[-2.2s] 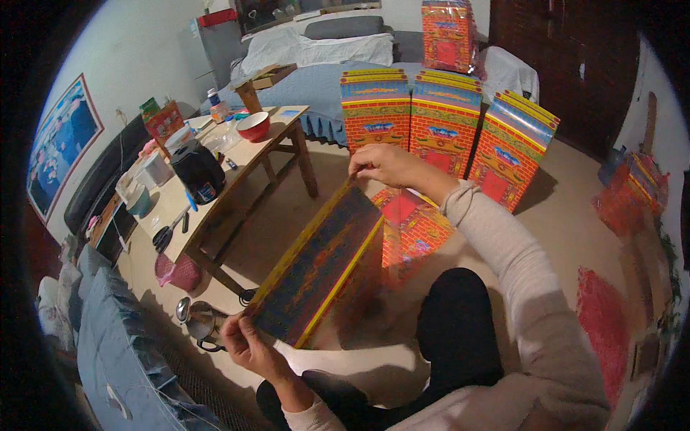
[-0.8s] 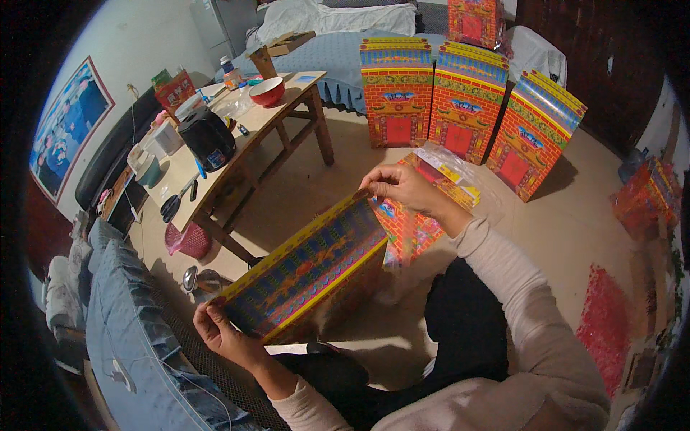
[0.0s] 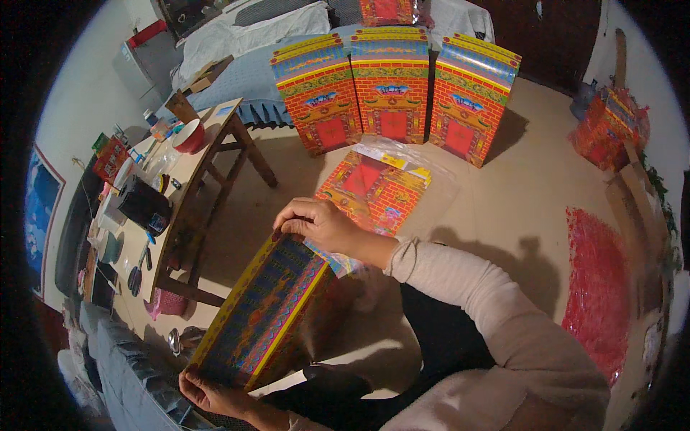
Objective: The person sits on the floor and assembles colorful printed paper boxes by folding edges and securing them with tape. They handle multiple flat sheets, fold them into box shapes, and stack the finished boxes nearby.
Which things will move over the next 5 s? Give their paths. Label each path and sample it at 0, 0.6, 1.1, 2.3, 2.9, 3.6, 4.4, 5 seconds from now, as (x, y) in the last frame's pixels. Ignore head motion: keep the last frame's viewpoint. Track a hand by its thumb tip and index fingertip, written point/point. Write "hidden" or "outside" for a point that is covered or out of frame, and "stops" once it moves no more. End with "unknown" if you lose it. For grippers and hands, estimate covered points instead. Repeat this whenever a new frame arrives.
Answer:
assembled colorful paper house box: (270, 312) (273, 322) (318, 257) (541, 156) (544, 166) (521, 167) stops
flat colorful printed paper sheet: (369, 199) (369, 199) (369, 199) (369, 199) (369, 199) (369, 199) (369, 199) (302, 218)
clear plastic bag of printed sheets: (379, 207) (379, 207) (379, 207) (379, 207) (379, 207) (379, 207) (352, 223) (354, 231)
left hand: (187, 374)/(184, 367) (201, 373)/(204, 368) (262, 404)/(231, 386) (201, 335)/(202, 327) (233, 322)/(233, 316) (331, 319)/(328, 312) (358, 303)/(355, 301) (349, 309)/(344, 310)
right hand: (283, 228)/(283, 225) (286, 267)/(258, 247) (347, 145)/(344, 138) (583, 92)/(589, 96) (585, 126)/(588, 122) (484, 249)/(487, 230) (448, 297)/(451, 267) (429, 306)/(432, 266)

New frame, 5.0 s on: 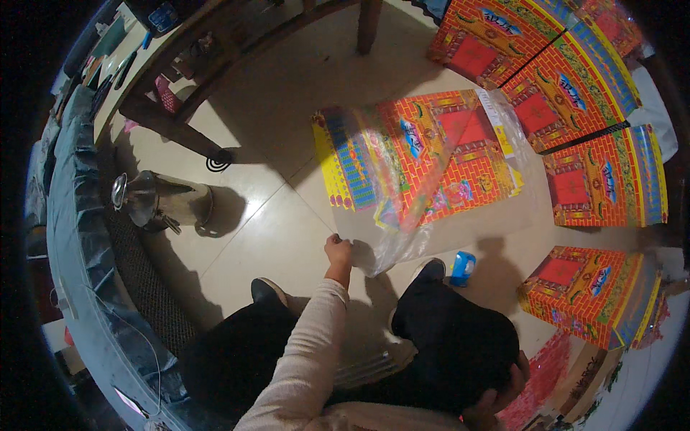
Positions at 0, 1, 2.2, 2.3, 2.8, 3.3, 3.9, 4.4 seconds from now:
flat colorful printed paper sheet: (415, 156) (419, 159) (413, 149) (419, 150) (419, 151) (320, 184) (340, 90) (494, 113)
clear plastic bag of printed sheets: (423, 181) (427, 184) (420, 180) (425, 183) (442, 183) (448, 181) (443, 377) (443, 377)
left hand: (345, 240)/(339, 236) (361, 223)/(367, 216) (359, 213)/(358, 214) (366, 214)/(367, 218) (373, 188)/(373, 195) (291, 186)/(290, 192) (137, 296)/(165, 252) (209, 292)/(221, 265)
right hand: (470, 397)/(507, 367) (517, 335)/(513, 322) (413, 192)/(414, 183) (419, 191)/(420, 183) (416, 203)/(400, 181) (371, 239)/(372, 214) (556, 227)/(522, 205) (651, 203)/(644, 191)

